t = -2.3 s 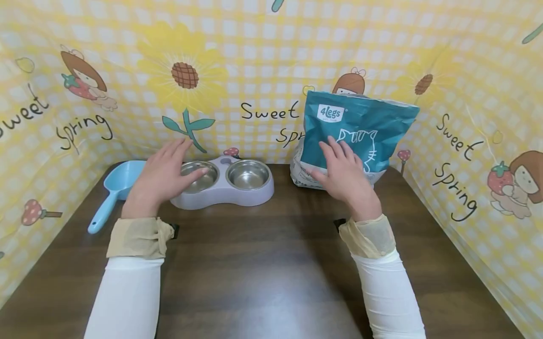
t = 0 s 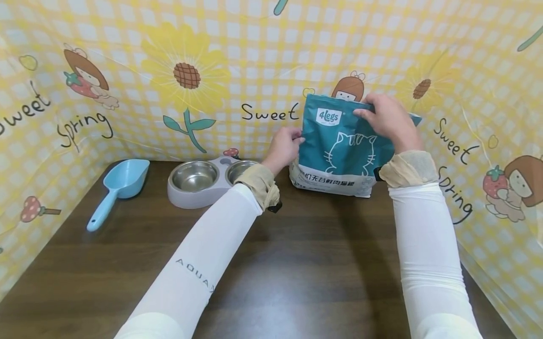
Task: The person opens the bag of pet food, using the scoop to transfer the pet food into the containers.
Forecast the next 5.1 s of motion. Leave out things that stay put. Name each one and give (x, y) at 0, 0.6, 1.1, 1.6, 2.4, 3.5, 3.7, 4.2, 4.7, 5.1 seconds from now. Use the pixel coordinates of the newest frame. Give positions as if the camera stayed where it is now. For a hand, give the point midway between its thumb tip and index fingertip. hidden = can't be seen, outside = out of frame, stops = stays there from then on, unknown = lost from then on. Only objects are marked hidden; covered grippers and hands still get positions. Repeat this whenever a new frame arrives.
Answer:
teal pet food bag: (344, 146) (344, 149) (339, 155) (341, 157) (338, 161) (342, 164) stops
left hand: (296, 139) (289, 134) (286, 134) (288, 141) (284, 148) (346, 126) (347, 125) (346, 123) stops
right hand: (348, 111) (343, 116) (340, 122) (366, 139) (355, 144) (357, 125) (356, 125) (354, 133) (356, 131) (359, 133)

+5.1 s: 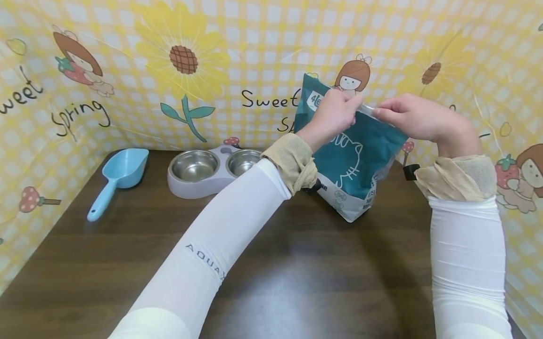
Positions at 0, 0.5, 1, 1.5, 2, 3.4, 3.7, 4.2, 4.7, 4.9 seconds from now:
left hand: (348, 110) (357, 117) (359, 120) (353, 123) (352, 122) (331, 105) (330, 104) (323, 110) (316, 113) (313, 114)
right hand: (365, 121) (365, 119) (364, 120) (366, 120) (381, 117) (362, 107) (357, 108) unknown

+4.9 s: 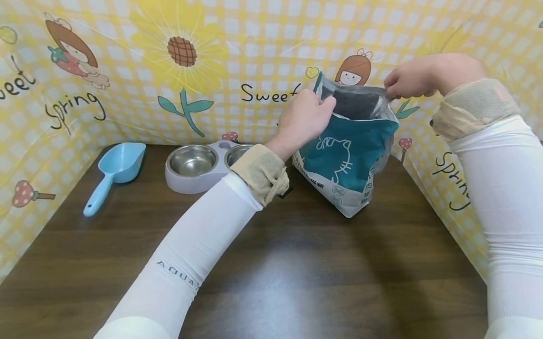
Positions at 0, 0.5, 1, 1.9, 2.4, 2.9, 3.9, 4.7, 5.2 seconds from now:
teal pet food bag: (346, 143) (344, 143) (346, 142) (344, 143) (344, 143) (362, 142) (320, 165) (317, 169) (315, 173)
left hand: (314, 109) (310, 113) (314, 103) (301, 107) (310, 114) (318, 130) (271, 171) (267, 175) (265, 181)
right hand: (379, 101) (380, 97) (361, 91) (362, 89) (380, 103) (402, 99) (340, 169) (341, 176) (337, 180)

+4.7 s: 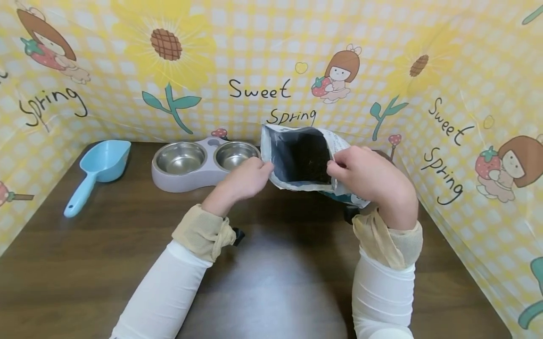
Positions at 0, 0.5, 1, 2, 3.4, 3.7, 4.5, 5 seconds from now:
teal pet food bag: (307, 164) (305, 167) (309, 167) (304, 171) (331, 167) stops
left hand: (257, 171) (255, 177) (252, 177) (251, 183) (279, 173) (281, 174) (279, 173) (283, 174)
right hand: (330, 170) (327, 174) (342, 163) (322, 171) (353, 167) (342, 169) (345, 180) (349, 174)

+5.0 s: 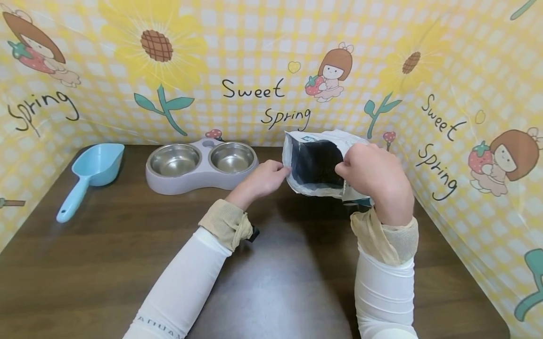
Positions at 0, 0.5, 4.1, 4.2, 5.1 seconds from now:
light blue plastic scoop: (93, 172) (93, 172) (102, 151) (106, 146) (172, 137)
left hand: (279, 173) (262, 167) (89, 172) (93, 169) (151, 161)

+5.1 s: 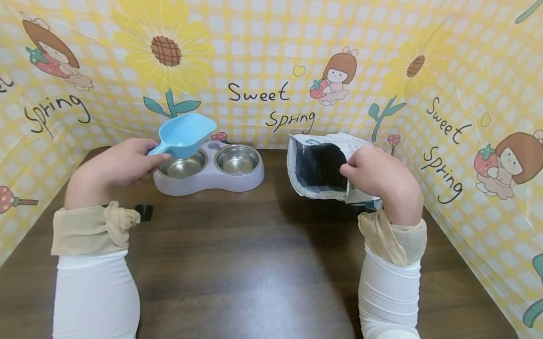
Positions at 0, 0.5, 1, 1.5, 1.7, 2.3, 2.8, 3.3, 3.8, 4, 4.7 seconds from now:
light blue plastic scoop: (180, 138) (208, 145) (252, 163) (284, 172) (293, 170) (311, 165) (316, 162) (315, 162) (317, 162) (319, 167) (320, 173)
left hand: (159, 162) (183, 167) (222, 180) (252, 186) (265, 185) (281, 177) (294, 176) (299, 174) (299, 177) (300, 179) (306, 185)
right hand: (346, 174) (341, 172) (342, 171) (339, 173) (339, 173) (339, 172) (336, 174) stops

